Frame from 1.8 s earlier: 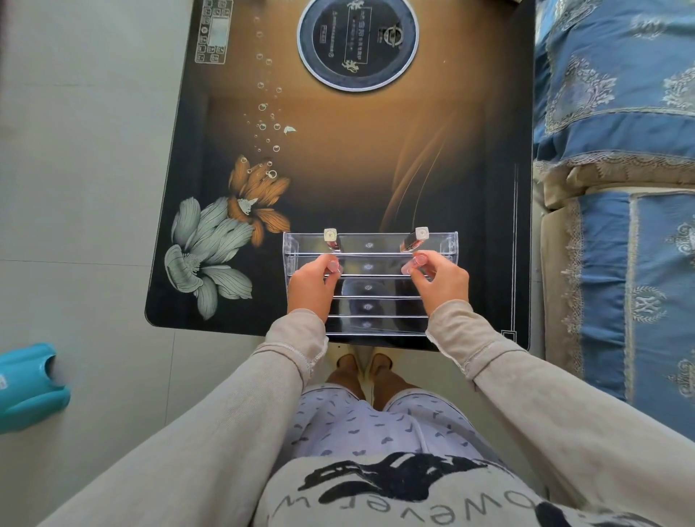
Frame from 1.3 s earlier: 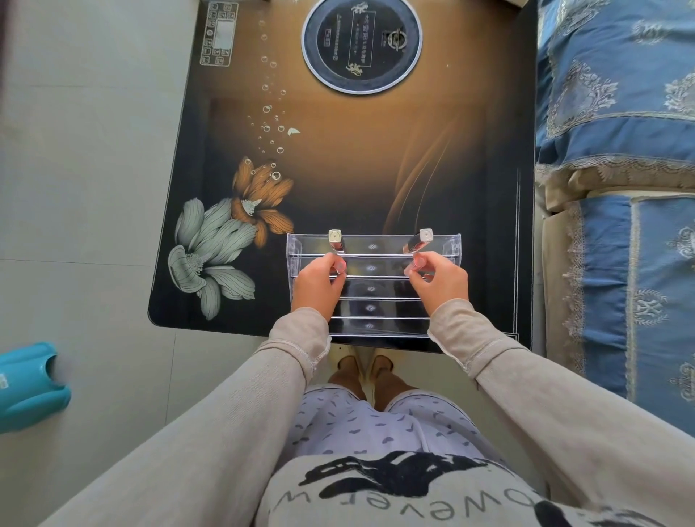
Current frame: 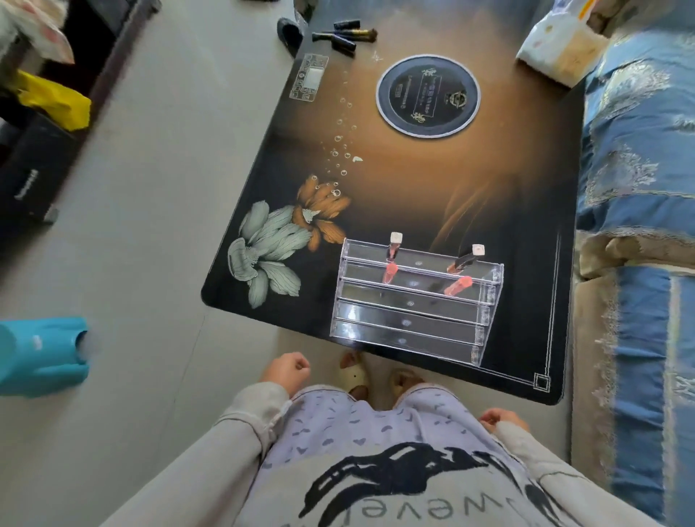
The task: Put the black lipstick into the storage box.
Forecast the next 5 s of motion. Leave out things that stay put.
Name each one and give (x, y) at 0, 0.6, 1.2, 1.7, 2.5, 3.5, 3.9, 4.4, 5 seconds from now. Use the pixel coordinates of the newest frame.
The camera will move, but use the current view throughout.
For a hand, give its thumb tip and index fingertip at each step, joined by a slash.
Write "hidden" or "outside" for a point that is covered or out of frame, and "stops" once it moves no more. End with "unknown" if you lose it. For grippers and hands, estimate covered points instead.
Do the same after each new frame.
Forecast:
left hand: (302, 371)/(307, 370) outside outside outside (15, 446)/(13, 444) (13, 197)/(19, 201) (47, 129)/(52, 132) (124, 16)/(124, 14) (172, 3)/outside
right hand: (481, 425)/(476, 427) (417, 379)/(414, 387) (321, 417)/(324, 417) (272, 416)/(276, 418) (128, 297)/(134, 303) (144, 191)/(137, 191) (155, 130)/(159, 137) (176, 101)/(177, 111) (246, 51)/(238, 44)

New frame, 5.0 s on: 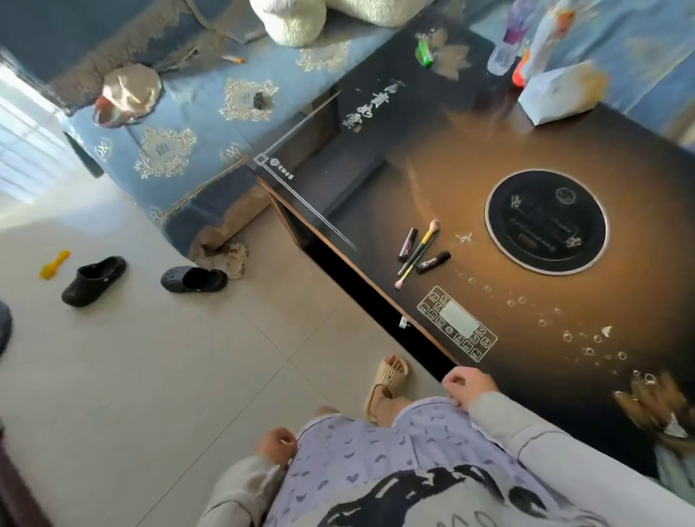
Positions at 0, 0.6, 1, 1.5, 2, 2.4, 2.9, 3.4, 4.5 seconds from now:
black lipstick: (407, 244) (407, 244) (407, 244) (412, 239) (371, 265) (321, 280) (347, 268) (414, 329) outside
black lipstick: (433, 262) (433, 262) (433, 262) (435, 262) (442, 321) (451, 376) (402, 431) (322, 496) outside
left hand: (290, 447)/(297, 448) (322, 294)/(324, 303) (375, 236)/(372, 241) (416, 239)/(404, 235) (379, 261)/(376, 261) (323, 284)/(322, 279) (349, 270)/(352, 266) (422, 336)/(430, 328) outside
right hand: (451, 383)/(445, 390) (446, 367)/(437, 364) (433, 304)/(429, 302) (436, 250)/(444, 264) (439, 306)/(444, 312) (445, 363)/(461, 365) (405, 415)/(414, 423) (324, 489)/(321, 492) outside

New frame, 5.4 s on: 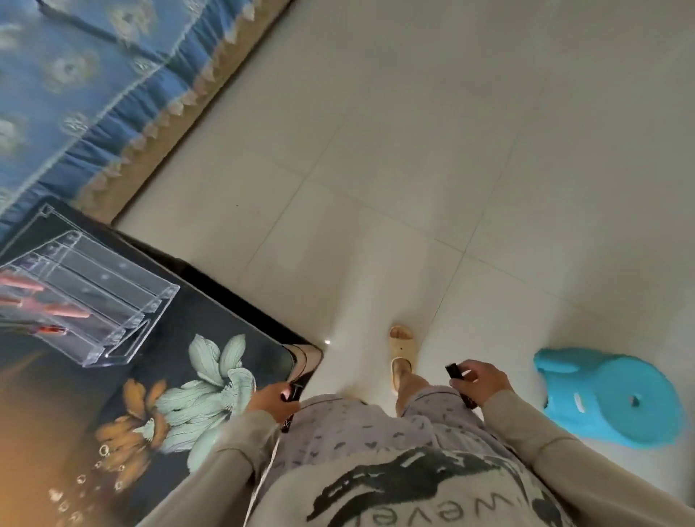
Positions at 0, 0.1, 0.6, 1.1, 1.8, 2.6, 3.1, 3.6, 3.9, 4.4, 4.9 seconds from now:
black lipstick: (291, 405) (297, 404) (294, 360) (215, 262) (202, 252) (137, 271) (153, 250) (54, 292) (61, 294) (71, 296) (70, 296)
black lipstick: (460, 385) (455, 351) (424, 258) (353, 185) (208, 137) (127, 154) (59, 202) outside (12, 266) (21, 268) (22, 267)
left hand: (297, 398)/(288, 388) (303, 396)/(292, 391) (298, 356)/(294, 363) (216, 260)/(212, 264) (202, 246)/(203, 255) (131, 271)/(139, 280) (147, 251)/(158, 260) (57, 286)/(54, 300) (61, 287)/(62, 304) (70, 289)/(72, 304) (77, 285)/(77, 306)
right hand: (449, 383)/(452, 374) (443, 348)/(446, 342) (413, 259)/(416, 254) (348, 188)/(351, 188) (203, 142)/(202, 145) (128, 156)/(131, 159) (58, 206)/(61, 211) (5, 255)/(3, 264) (15, 262)/(12, 273) (25, 264)/(23, 276) (28, 256)/(17, 270)

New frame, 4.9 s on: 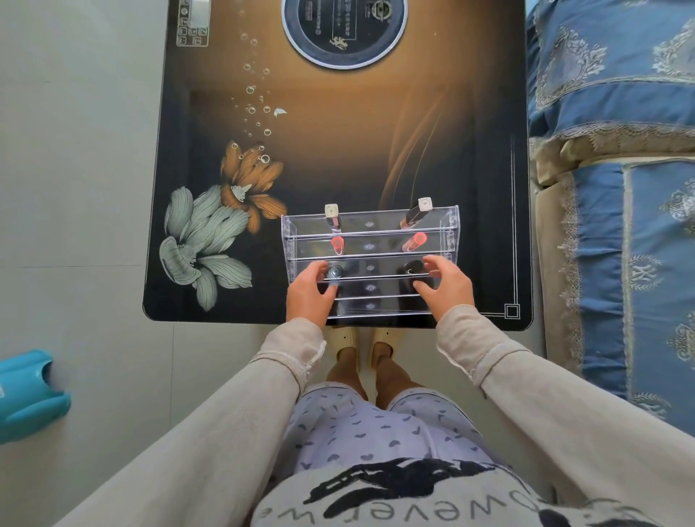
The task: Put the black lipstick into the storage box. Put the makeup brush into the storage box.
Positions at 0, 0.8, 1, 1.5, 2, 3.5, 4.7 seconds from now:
left hand: (336, 283)/(328, 264) (260, 371)/(269, 369) (256, 403)/(263, 395) outside outside outside outside
right hand: (414, 282)/(422, 260) (451, 380)/(446, 378) (441, 352)/(436, 356) (358, 360)/(353, 360) (289, 376)/(286, 378) (19, 292)/(18, 299) (6, 104)/(12, 110)

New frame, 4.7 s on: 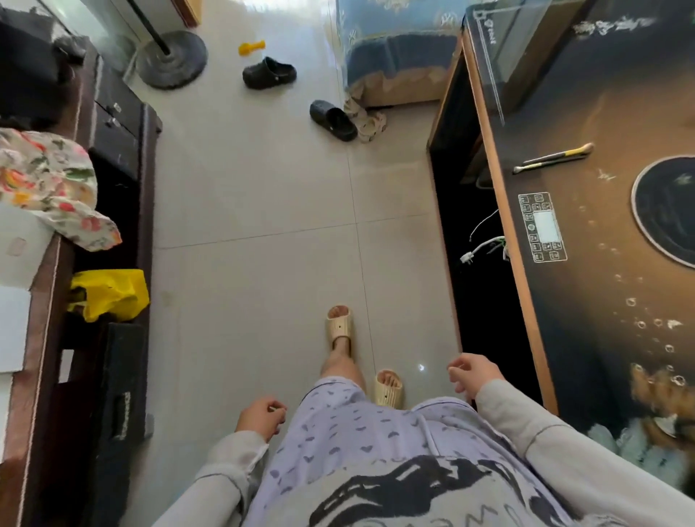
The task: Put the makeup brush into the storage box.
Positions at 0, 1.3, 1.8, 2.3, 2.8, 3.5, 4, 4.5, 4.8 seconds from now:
yellow-handled makeup brush: (559, 155) (559, 155) (559, 155) (566, 156) (533, 156) (462, 123) (524, 203) (480, 295) (494, 373)
dark green makeup brush: (546, 164) (546, 164) (546, 164) (550, 165) (540, 190) (481, 246) (401, 288) (375, 401) (372, 473)
left hand: (277, 415)/(285, 415) (394, 152)/(403, 148) (507, 135)/(507, 143) (569, 152)/(562, 147) (533, 153)/(528, 154) (461, 119)/(456, 125) (527, 190)/(520, 201) (482, 290)/(479, 291) (496, 365)/(492, 365)
right hand: (451, 372)/(445, 372) (513, 233)/(512, 225) (531, 193)/(534, 181) (553, 162)/(553, 164) (537, 186)/(537, 190) (469, 245)/(475, 242) (394, 282)/(395, 281) (367, 395)/(374, 400) (362, 461)/(370, 476)

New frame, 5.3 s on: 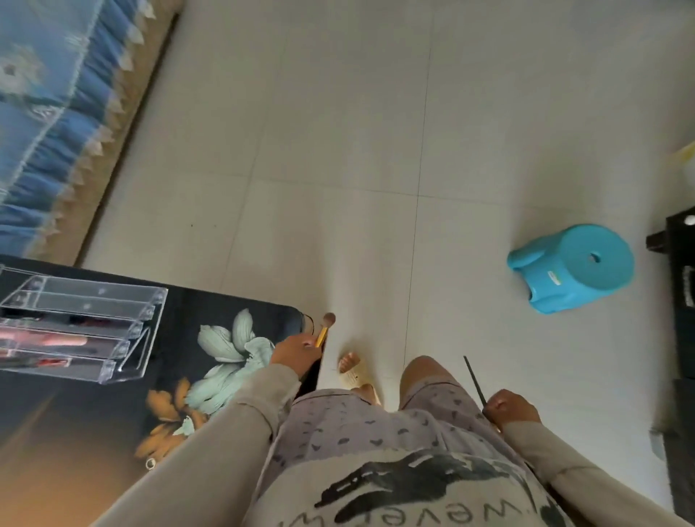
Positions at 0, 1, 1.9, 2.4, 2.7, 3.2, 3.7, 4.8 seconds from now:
yellow-handled makeup brush: (319, 341) (309, 259) (157, 197) (170, 197) (186, 195) (124, 241) (161, 220) (129, 212)
dark green makeup brush: (483, 402) (358, 137) (233, 106) (109, 106) (87, 123) (53, 166) (35, 236) hidden
left hand: (314, 350)/(315, 359) (315, 264)/(315, 269) (165, 203)/(167, 198) (177, 196)/(179, 192) (188, 189)/(194, 195) (129, 239)/(132, 242) (162, 215)/(163, 216) (131, 209)/(134, 212)
right hand: (488, 412)/(484, 412) (364, 141)/(361, 138) (246, 108)/(239, 102) (121, 105)/(108, 97) (95, 119)/(82, 112) (59, 161)/(50, 158) (29, 228)/(35, 232) (48, 289)/(62, 302)

